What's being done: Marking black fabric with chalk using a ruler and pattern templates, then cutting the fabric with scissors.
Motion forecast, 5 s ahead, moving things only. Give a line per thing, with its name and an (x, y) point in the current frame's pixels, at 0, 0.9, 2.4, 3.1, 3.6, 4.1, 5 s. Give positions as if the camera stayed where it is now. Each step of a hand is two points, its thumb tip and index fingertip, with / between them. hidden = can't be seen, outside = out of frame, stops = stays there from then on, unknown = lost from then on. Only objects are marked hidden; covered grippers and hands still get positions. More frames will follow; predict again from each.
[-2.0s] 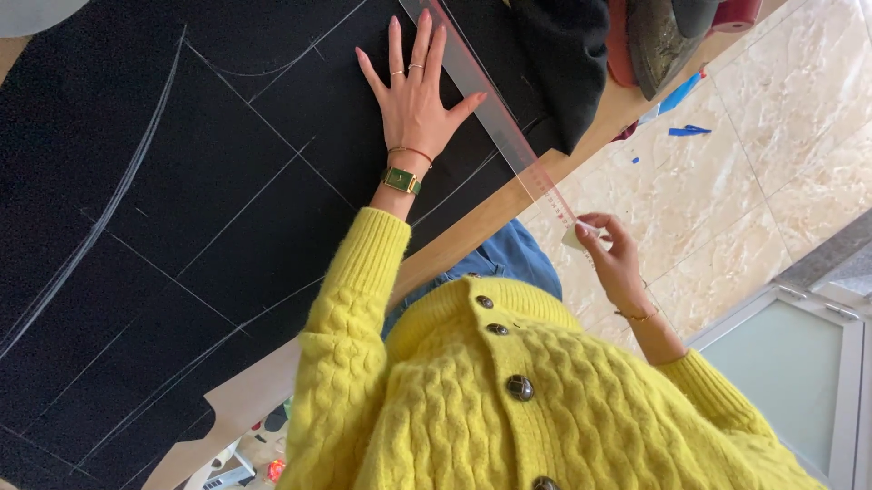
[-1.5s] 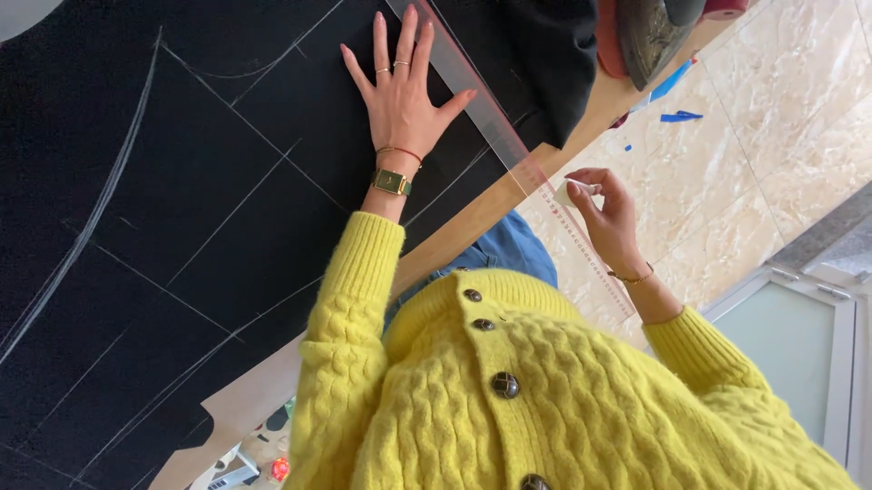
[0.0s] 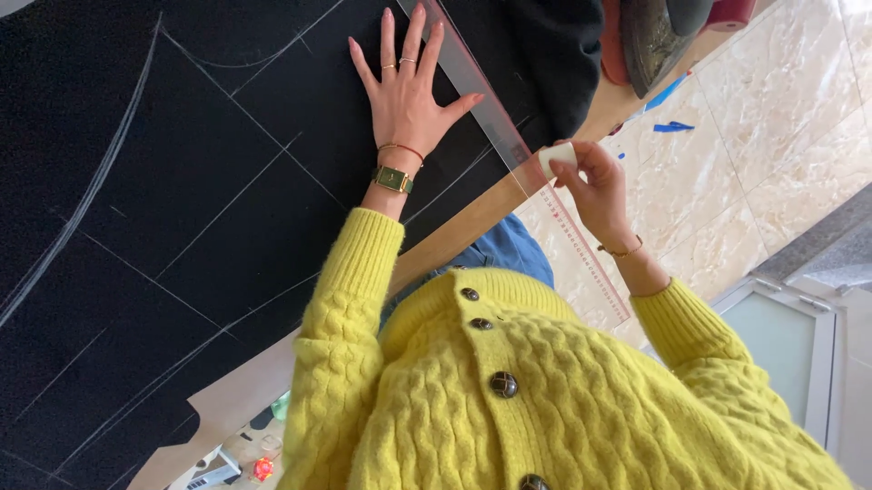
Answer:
long clear ruler with red markings: (504, 133) (496, 125) (504, 136) (299, 216) stops
white tailor's chalk: (556, 159) (465, 38) (553, 238) (462, 134) (467, 124) (468, 124) (439, 89)
left hand: (484, 92)/(440, 18) (481, 97)/(434, 37) (483, 116)/(481, 74) (325, 219)/(291, 200) (328, 206)/(293, 198) (326, 205)/(293, 198) (440, 165)/(407, 120)
right hand: (552, 163)/(557, 148) (461, 27)/(465, 30) (560, 219)/(555, 228) (452, 119)/(464, 119) (459, 110)/(464, 113) (460, 110)/(464, 113) (425, 75)/(433, 79)

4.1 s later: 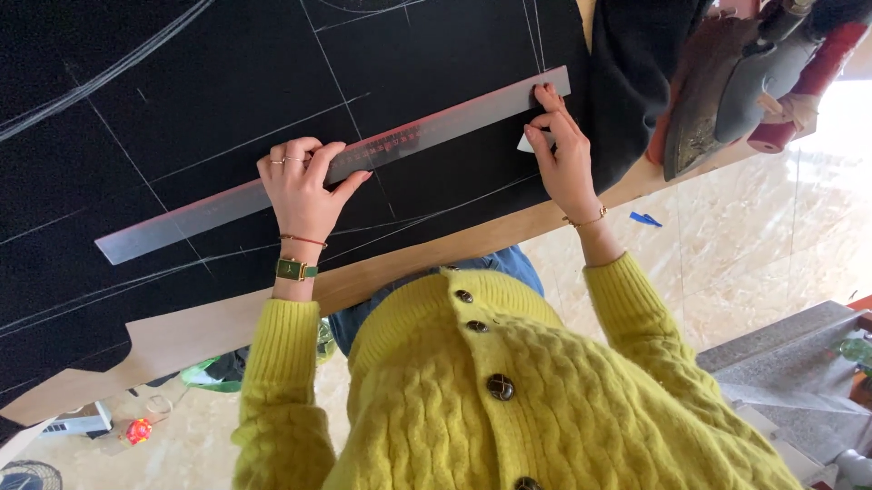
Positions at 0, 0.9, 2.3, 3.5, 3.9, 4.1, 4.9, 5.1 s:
long clear ruler with red markings: (346, 161) (341, 165) (342, 157) (475, 159) (477, 157) (474, 155) (474, 147) (474, 147)
white tailor's chalk: (530, 142) (525, 99) (544, 167) (488, 277) (533, 186) (495, 107) (526, 257) (499, 282)
left hand: (365, 167)/(340, 148) (487, 170)/(477, 117) (404, 154)/(373, 134) (486, 174)/(471, 104) (487, 171)/(465, 94) (486, 169)/(461, 98) (487, 170)/(460, 96) (485, 166)/(464, 89)
right hand: (528, 126)/(530, 131) (518, 82)/(523, 88) (555, 152)/(556, 151) (496, 268)/(496, 274) (540, 183)/(545, 189) (497, 108)/(508, 93) (531, 248)/(532, 251) (509, 279)/(504, 283)

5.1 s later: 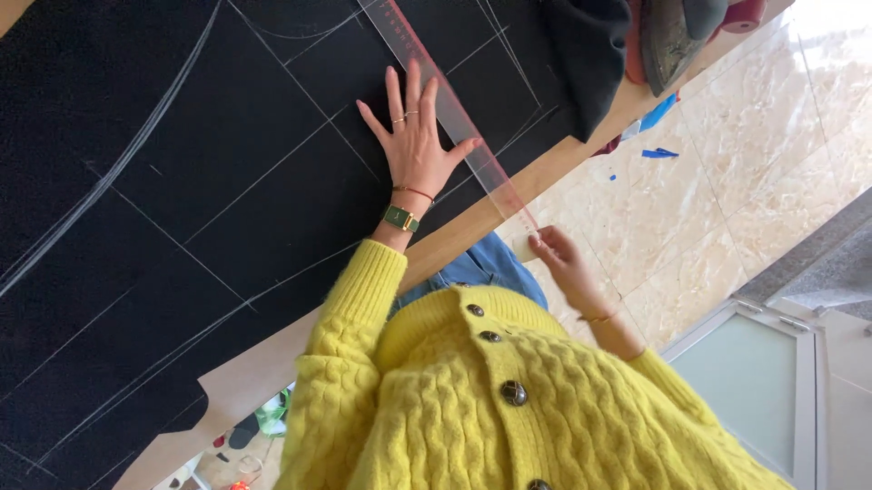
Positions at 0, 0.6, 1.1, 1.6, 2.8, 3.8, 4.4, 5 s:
long clear ruler with red markings: (461, 125) (261, 178) (340, 72) (363, 130) (361, 139) (356, 142) (356, 145) (353, 149)
white tailor's chalk: (525, 246) (510, 223) (512, 172) (515, 51) (506, 19) (504, 22) (503, 22) (406, 141)
left hand: (477, 140)/(434, 74) (141, 125)/(66, 111) (320, 126)/(310, 73) (406, 95)/(412, 60) stops
right hand: (533, 240)/(530, 245) (520, 220)/(517, 221) (528, 167)/(517, 167) (517, 50)/(528, 39) (511, 11)/(517, 5) (506, 13)/(514, 9) (505, 15)/(514, 10) (406, 138)/(408, 127)

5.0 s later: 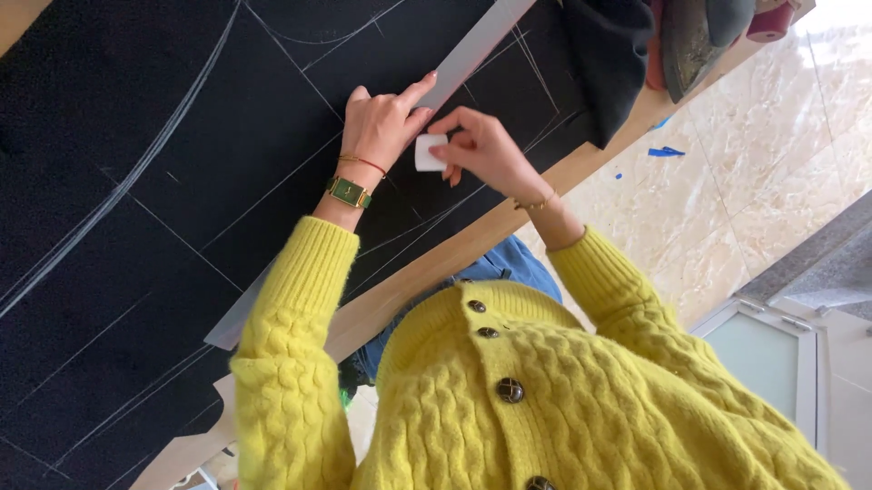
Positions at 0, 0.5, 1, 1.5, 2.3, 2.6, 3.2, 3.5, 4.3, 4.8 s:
long clear ruler with red markings: (373, 158) (361, 183) (337, 184) (332, 186) (327, 188) (327, 189) stops
white tailor's chalk: (431, 152) (576, 91) (593, 49) (582, 30) (537, 40) (519, 24) (559, 12) (531, 33) (491, 73) (534, 46)
left hand: (426, 107)/(434, 74) (422, 164)/(425, 128) (408, 145)/(415, 114) (407, 151)/(415, 116) stops
right hand: (431, 150)/(432, 139) (583, 92)/(585, 81) (590, 48)/(599, 49) (582, 32)/(588, 29) (544, 37)/(546, 38) (522, 22)/(516, 17) (565, 12)/(560, 6) (530, 32)/(531, 27) (505, 60)/(501, 71) (534, 43)/(536, 44)

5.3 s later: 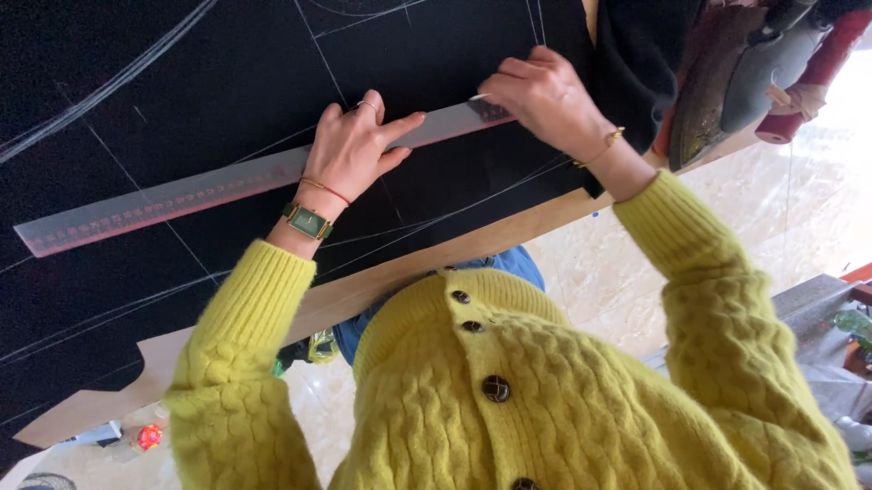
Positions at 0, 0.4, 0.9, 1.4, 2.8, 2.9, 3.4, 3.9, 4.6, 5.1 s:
long clear ruler with red markings: (300, 165) (318, 164) (331, 249) (337, 209) (307, 156) stops
white tailor's chalk: (481, 97) (575, 96) (479, 236) (559, 136) (577, 66) (578, 67) (572, 72) (508, 88) (601, 62) (570, 74)
left hand: (402, 148)/(420, 113) (406, 152)/(425, 117) (420, 239)/(433, 210) (419, 192)/(425, 166) (412, 142)/(426, 111) stops
right hand: (483, 88)/(486, 97) (582, 92)/(589, 94) (476, 242)/(476, 232) (568, 129)/(575, 133) (579, 64)/(582, 63) (578, 64)/(582, 65) (571, 68)/(577, 70) (511, 82)/(514, 87) (601, 56)/(619, 64) (572, 70)/(579, 73)

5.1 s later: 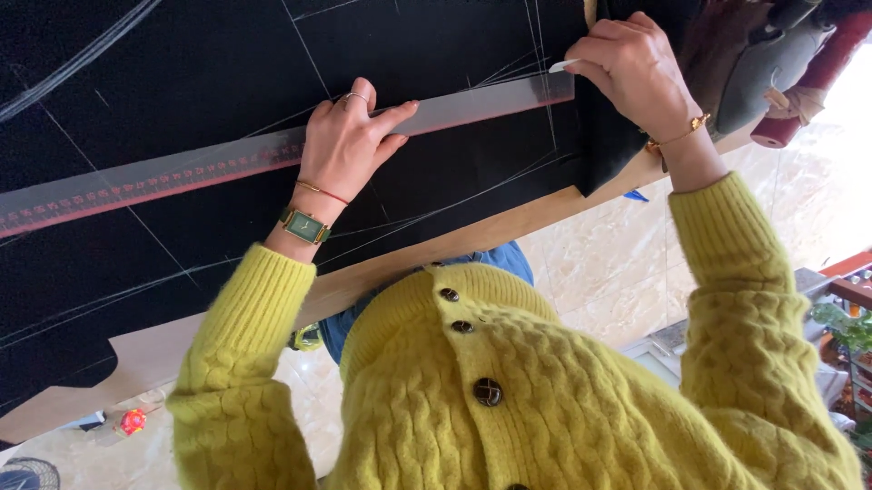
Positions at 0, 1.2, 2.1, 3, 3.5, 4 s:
long clear ruler with red markings: (283, 150) (274, 152) (311, 227) (352, 223) (320, 170) (327, 172)
white tailor's chalk: (563, 65) (476, 85) (507, 224) (542, 178) (576, 115) (590, 61)
left hand: (399, 134)/(411, 103) (397, 135)/(411, 105) (425, 215)/(441, 190) (418, 198)/(419, 173) (410, 145)/(421, 115) (413, 145)/(423, 112)
right hand: (565, 61)/(573, 65) (477, 81)/(484, 87) (501, 228)/(512, 216) (544, 179)/(555, 178) (580, 114)/(587, 113) (595, 58)/(603, 64)

